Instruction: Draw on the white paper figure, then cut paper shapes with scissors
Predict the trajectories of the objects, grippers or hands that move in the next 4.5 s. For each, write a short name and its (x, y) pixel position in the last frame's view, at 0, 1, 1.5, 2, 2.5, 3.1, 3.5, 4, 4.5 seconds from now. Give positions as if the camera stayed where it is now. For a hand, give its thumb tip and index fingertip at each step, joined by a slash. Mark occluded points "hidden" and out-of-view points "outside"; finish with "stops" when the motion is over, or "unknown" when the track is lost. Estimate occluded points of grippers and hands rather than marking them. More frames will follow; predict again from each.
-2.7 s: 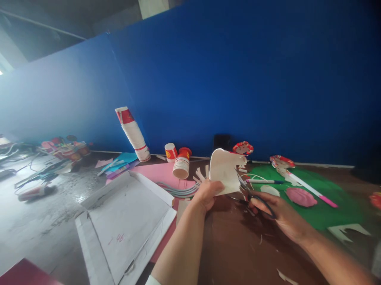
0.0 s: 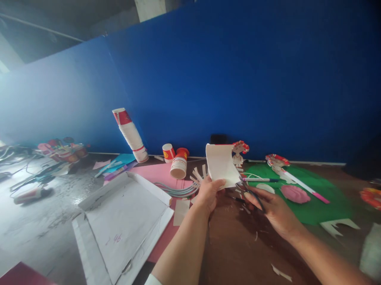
white paper cup sheet: (221, 164) (221, 164) (221, 165) (221, 164) (222, 163) (221, 161) (223, 160) (227, 157) (228, 159)
left hand: (228, 181)/(224, 174) (228, 180)/(222, 174) (227, 180)/(223, 175) (227, 181)/(223, 174) (226, 178)/(221, 176) (231, 173)/(226, 178) stops
right hand: (243, 192)/(238, 190) (243, 192)/(237, 188) (244, 193)/(238, 190) (243, 193)/(238, 190) (242, 194)/(237, 189) (237, 197)/(231, 194) stops

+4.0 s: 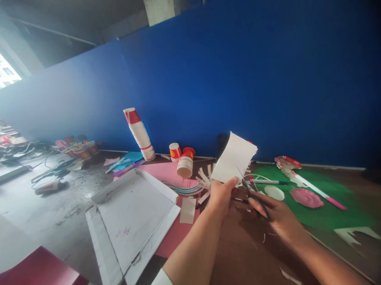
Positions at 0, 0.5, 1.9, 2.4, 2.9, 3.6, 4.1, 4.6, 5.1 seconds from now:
white paper cup sheet: (235, 158) (236, 160) (243, 162) (244, 162) (246, 164) (247, 164) (248, 164) (250, 166) (251, 167)
left hand: (240, 177)/(235, 176) (240, 176)/(234, 177) (236, 174)/(232, 176) (235, 174)/(232, 176) (235, 177)/(234, 178) (236, 178)/(236, 178) (238, 177)/(235, 178) (238, 178)/(236, 182) (238, 179)/(234, 184)

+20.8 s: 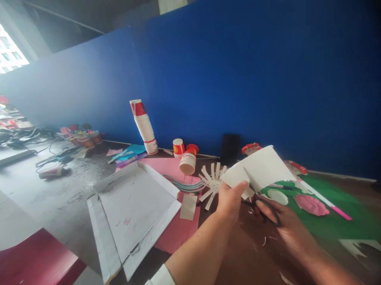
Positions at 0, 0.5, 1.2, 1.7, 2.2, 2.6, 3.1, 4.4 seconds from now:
right hand: (254, 199)/(257, 213) (255, 200)/(261, 217) (255, 200)/(260, 216) (254, 200)/(250, 201) (256, 200)/(251, 202) (255, 201)/(250, 201) (256, 204)/(249, 196) (256, 202)/(248, 197)

